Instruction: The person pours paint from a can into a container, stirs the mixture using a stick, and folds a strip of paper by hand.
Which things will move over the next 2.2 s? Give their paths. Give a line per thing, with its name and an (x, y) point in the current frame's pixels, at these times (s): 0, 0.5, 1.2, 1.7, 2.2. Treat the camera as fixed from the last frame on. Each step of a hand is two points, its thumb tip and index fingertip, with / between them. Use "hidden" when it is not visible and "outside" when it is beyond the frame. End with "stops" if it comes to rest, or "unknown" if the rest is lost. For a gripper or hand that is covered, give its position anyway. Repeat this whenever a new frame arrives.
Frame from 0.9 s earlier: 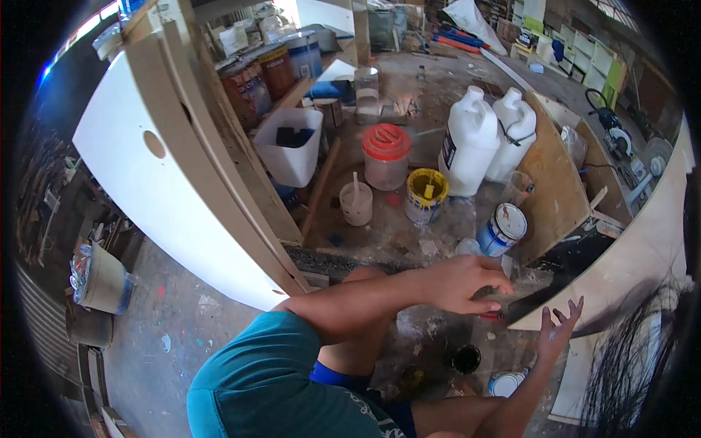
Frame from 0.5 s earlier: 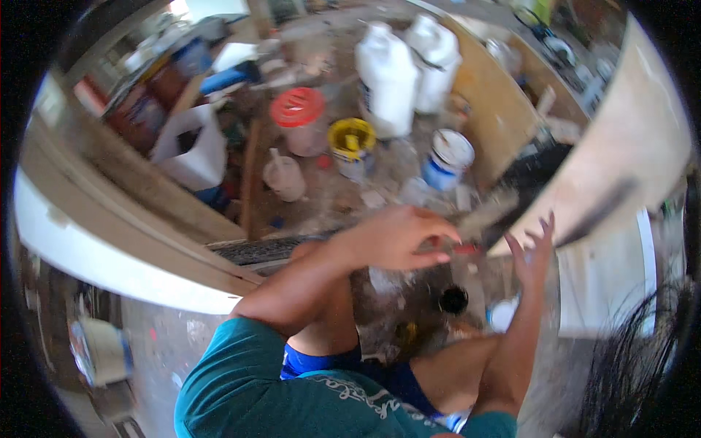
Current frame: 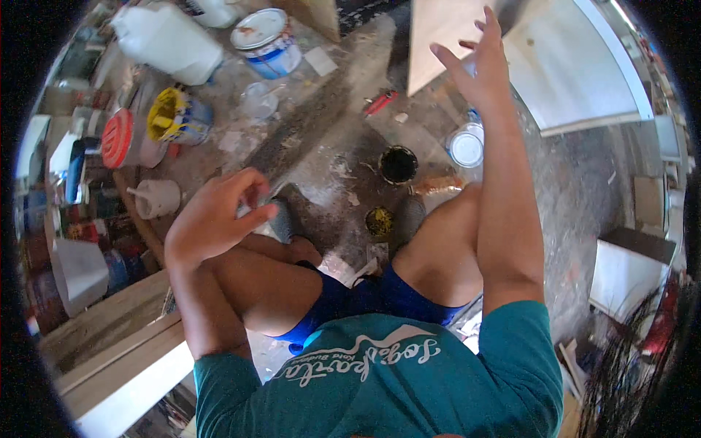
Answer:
small folded white paper strip: hidden outside (504, 120) hidden hidden
left hand: (276, 212)/(258, 196) (257, 199)/(244, 189) (284, 173)/(273, 161) (302, 165)/(287, 153) (291, 171)/(280, 160)
right hand: (425, 47)/(479, 9) (276, 43)/outside (511, 64)/(553, 64) (446, 152)/(460, 130) (455, 142)/(471, 118)

